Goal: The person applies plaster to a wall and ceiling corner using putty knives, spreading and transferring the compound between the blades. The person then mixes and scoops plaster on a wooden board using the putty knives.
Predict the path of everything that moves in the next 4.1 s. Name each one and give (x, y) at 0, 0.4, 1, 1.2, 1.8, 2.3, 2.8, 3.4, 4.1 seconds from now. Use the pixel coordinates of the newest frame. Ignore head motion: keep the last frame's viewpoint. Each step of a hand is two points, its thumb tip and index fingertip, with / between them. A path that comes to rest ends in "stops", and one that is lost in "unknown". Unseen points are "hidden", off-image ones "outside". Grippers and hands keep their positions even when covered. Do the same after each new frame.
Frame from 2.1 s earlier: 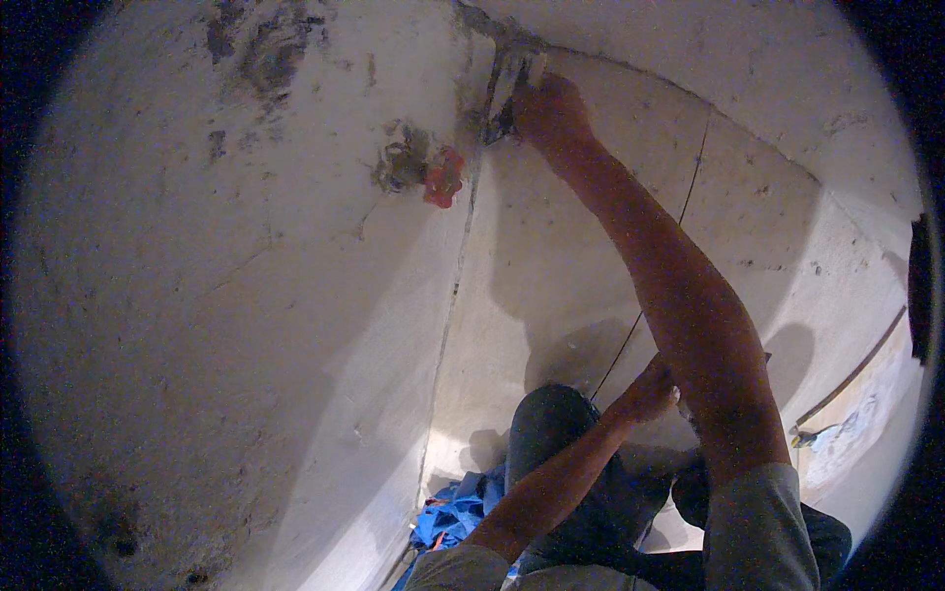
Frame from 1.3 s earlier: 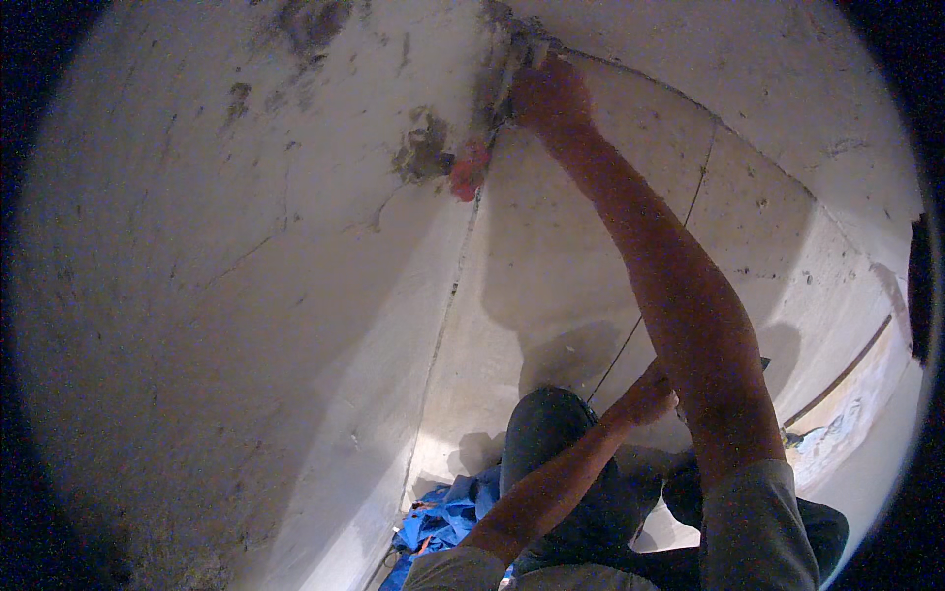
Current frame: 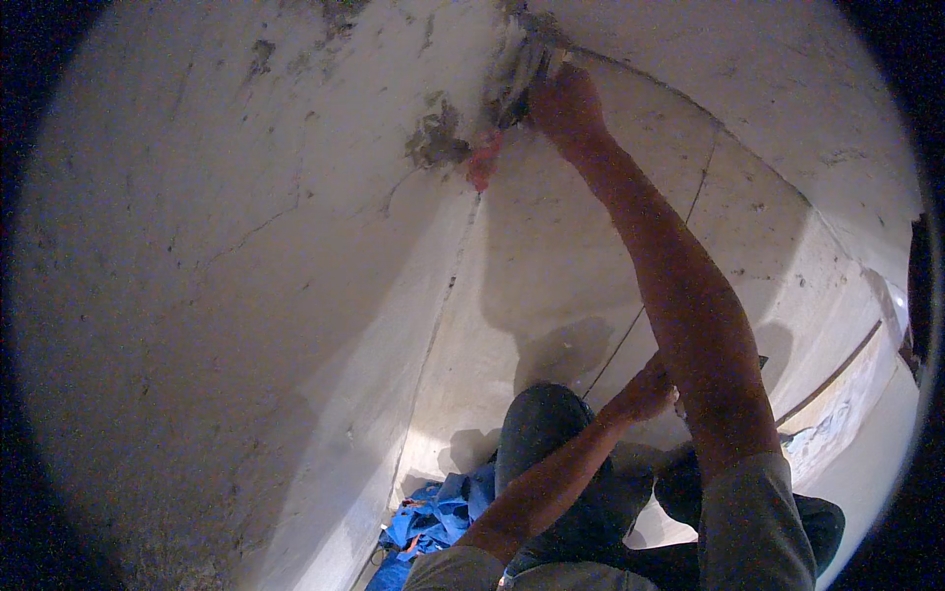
wide metal putty knife: (523, 77) (498, 54) (523, 66) (504, 66) (754, 367) (718, 373) (704, 365) (751, 294) (541, 84)
metal putty knife loaded with plaster: (682, 408) (691, 409) (691, 407) (697, 389) (686, 345) (670, 351) (643, 334) (638, 304) (679, 349)
left hand: (685, 375)/(694, 348) (696, 371)/(709, 377) (693, 361)/(706, 341) (693, 352)/(706, 330) (639, 336)/(663, 313) (652, 338)/(653, 320) (616, 340)/(615, 308) (611, 316)/(607, 288) (660, 330)/(661, 309)
right hand: (524, 81)/(531, 82) (505, 59)/(517, 40) (536, 67)/(540, 48) (540, 89)/(531, 59) (780, 392)/(769, 379) (735, 401)/(716, 394) (717, 393)/(702, 387) (766, 317)/(753, 312) (547, 119)/(552, 82)

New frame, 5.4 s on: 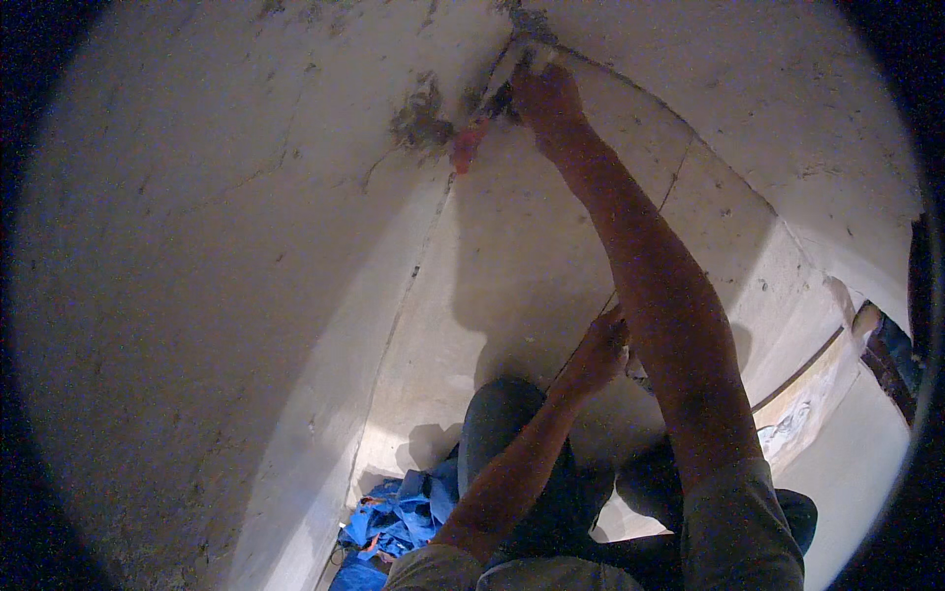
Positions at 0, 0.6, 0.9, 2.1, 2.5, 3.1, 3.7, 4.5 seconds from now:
wide metal putty knife: (511, 77) (550, 62) (514, 26) (515, 33) (534, 92) (487, 50) (529, 15) (541, 98)
metal putty knife loaded with plaster: (638, 363) (687, 314) (691, 315) (636, 368) (637, 366) (641, 354) (640, 368) (651, 358)
left hand: (636, 320)/(647, 312) (648, 324)/(650, 303) (642, 333)/(645, 319) (641, 331)/(645, 334) (631, 319)/(641, 318) (628, 315)/(638, 316) (636, 309)/(645, 300) (644, 326)/(649, 323)
right hand: (504, 72)/(513, 73) (542, 85)/(554, 58) (512, 62)/(528, 26) (499, 60)/(518, 25) (536, 133)/(523, 96) (478, 33)/(469, 30) (521, 41)/(523, 0) (546, 119)/(547, 109)

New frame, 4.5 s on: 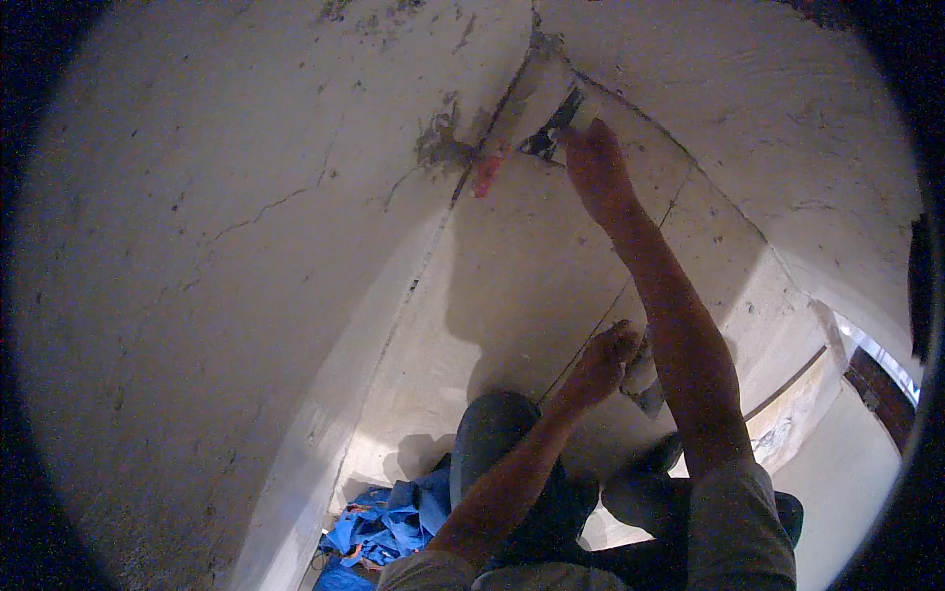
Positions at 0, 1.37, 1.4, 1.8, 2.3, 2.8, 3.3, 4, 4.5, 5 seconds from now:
wide metal putty knife: (555, 118) (481, 21) (504, 21) (553, 18) (575, 84) (533, 52) (553, 115) (490, 130) (522, 168) (693, 388)
metal putty knife loaded with plaster: (644, 375) (644, 376) (648, 376) (640, 374) (642, 380) (635, 388) (639, 385) (659, 361) (637, 380) (630, 321)
left hand: (638, 345)/(642, 342) (634, 338)/(634, 331) (631, 336)/(629, 327) (635, 342)/(632, 327) (635, 341)/(633, 329) (640, 347)/(648, 349) (638, 343)/(645, 335) (638, 349)/(642, 354) (635, 349)/(633, 331) (607, 334)/(600, 305)
right hand: (559, 140)/(559, 129) (511, 69)/(505, 16) (508, 85)/(498, 31) (552, 43)/(561, 0) (579, 100)/(585, 74) (521, 87)/(529, 54) (550, 151)/(552, 135) (480, 180)/(495, 166) (533, 198)/(528, 179) (697, 398)/(695, 386)

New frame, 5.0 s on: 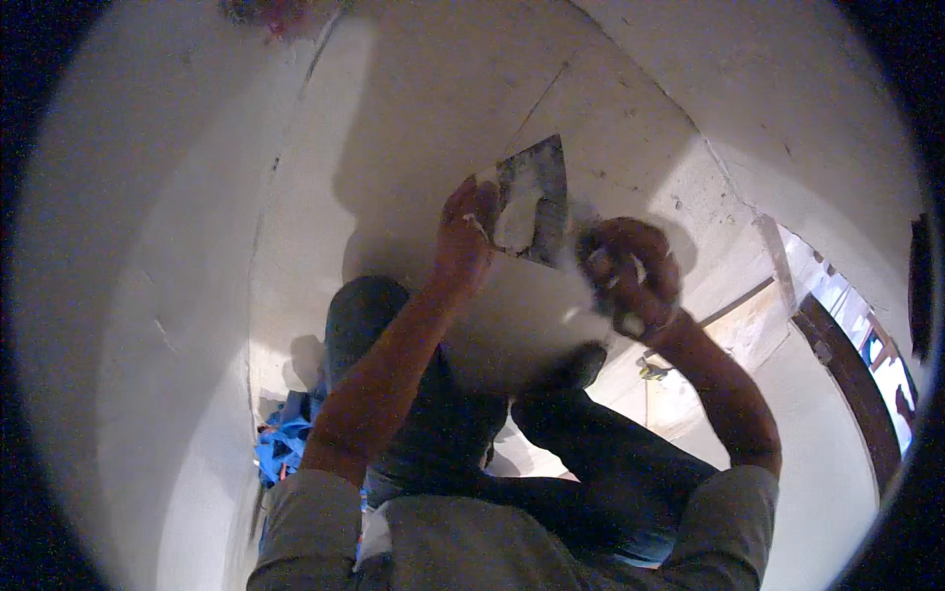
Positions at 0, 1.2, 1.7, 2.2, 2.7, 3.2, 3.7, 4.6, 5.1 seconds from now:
wide metal putty knife: (591, 266) (594, 256) (577, 257) (587, 222) (385, 41) (357, 10) (327, 35) outside (274, 68)
metal putty knife loaded with plaster: (529, 202) (543, 241) (538, 249) (531, 211) (555, 206) (547, 229) (553, 236) (555, 236) (557, 246)
left hand: (500, 215)/(495, 185) (517, 224)/(526, 207) (518, 232)/(525, 207) (486, 203)/(491, 187) (511, 224)/(511, 202) (510, 232)/(511, 216) (510, 227)/(511, 210) (514, 227)/(518, 211) (518, 214)/(519, 206)
right hand: (598, 282)/(593, 263) (632, 285)/(603, 270) (606, 289)/(579, 275) (621, 233)/(588, 225) (383, 45)/(391, 33) (350, 25)/(361, 32) (313, 47)/(344, 16) (381, 24)/outside (287, 121)/(278, 76)

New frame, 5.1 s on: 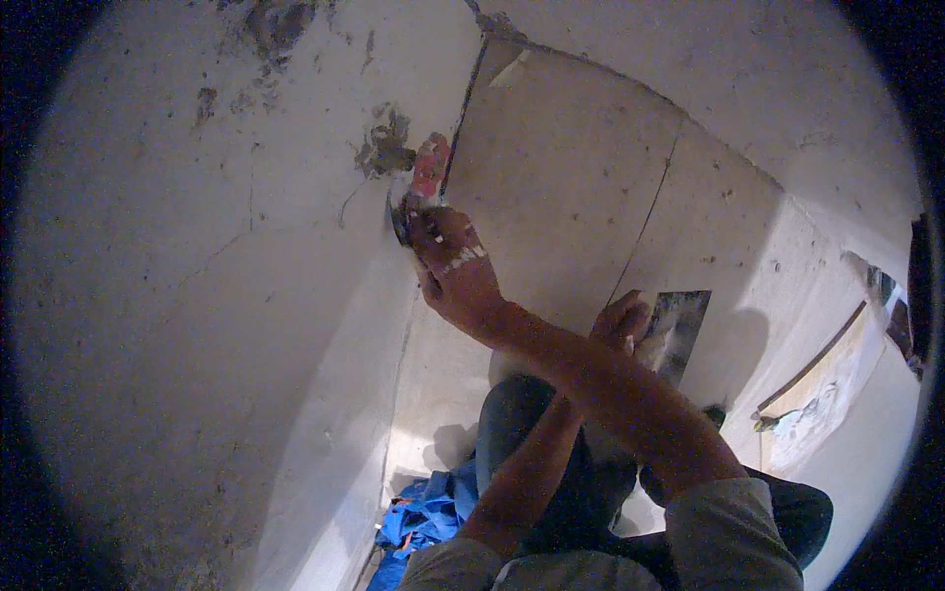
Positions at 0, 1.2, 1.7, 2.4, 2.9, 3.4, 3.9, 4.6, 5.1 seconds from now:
wide metal putty knife: (405, 207) (631, 278) (685, 342) (703, 323) (485, 177) (464, 181) (468, 198) (419, 251) (448, 146)
metal putty knife loaded with plaster: (672, 331) (655, 322) (652, 309) (637, 290) (671, 294) (687, 304) (691, 305) (673, 328) (680, 332)
left hand: (636, 309)/(636, 298) (629, 305)/(637, 290) (629, 306)/(622, 281) (603, 288)/(606, 278) (636, 301)/(643, 301) (660, 329)/(661, 304) (656, 312)/(646, 309) (648, 319)/(638, 313) (656, 317)/(642, 328)
right hand: (427, 255)/(412, 216) (648, 299)/(639, 254) (711, 364)/(688, 357) (731, 336)/(710, 328) (491, 167)/(494, 165) (454, 174)/(470, 169) (469, 196)/(487, 200) (431, 276)/(422, 243) (449, 178)/(441, 143)

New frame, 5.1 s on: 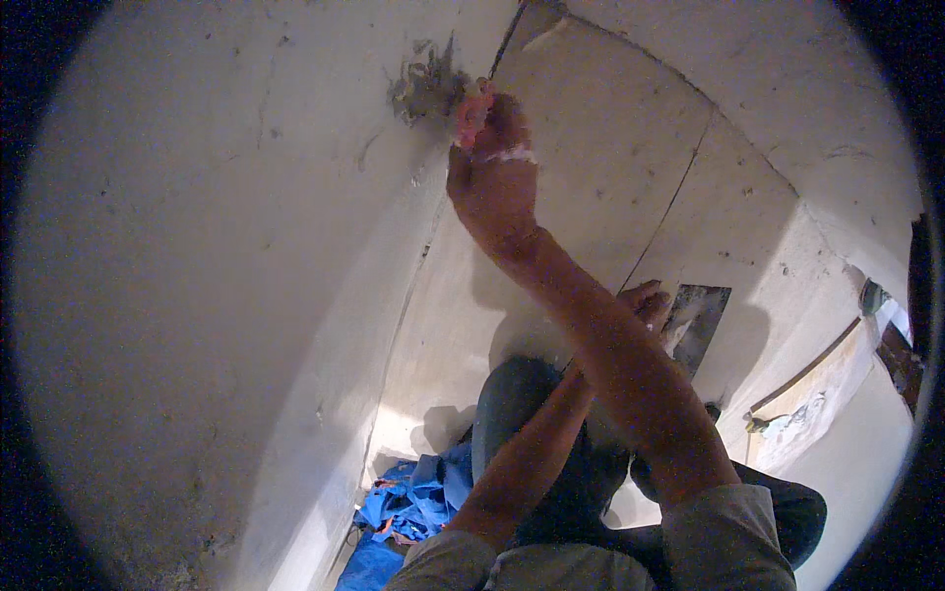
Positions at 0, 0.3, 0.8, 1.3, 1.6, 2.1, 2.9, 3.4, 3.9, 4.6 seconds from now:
wide metal putty knife: (470, 103) (412, 185) (491, 92) (443, 248) (480, 183) (345, 239) (679, 335) (746, 282) (721, 314) (694, 246)
metal putty knife loaded with plaster: (692, 322) (691, 327) (697, 309) (688, 326) (698, 321) (691, 324) (665, 273) (664, 283) (662, 287) (646, 283)
left hand: (669, 305)/(654, 315) (664, 315)/(654, 310) (658, 303)/(663, 296) (667, 309)/(665, 299) (677, 303)/(661, 314) (665, 306)/(659, 286) (641, 282)/(642, 260) (624, 267)/(636, 253) (634, 283)/(636, 265) (613, 267)/(619, 256)
right hand: (467, 138)/(463, 99) (438, 229)/(419, 178) (478, 104)/(499, 84) (450, 278)/(451, 231) (475, 187)/(483, 176) (371, 307)/(360, 224) (690, 366)/(682, 357) (774, 305)/(753, 285) (749, 329)/(724, 312) (707, 258)/(686, 238)

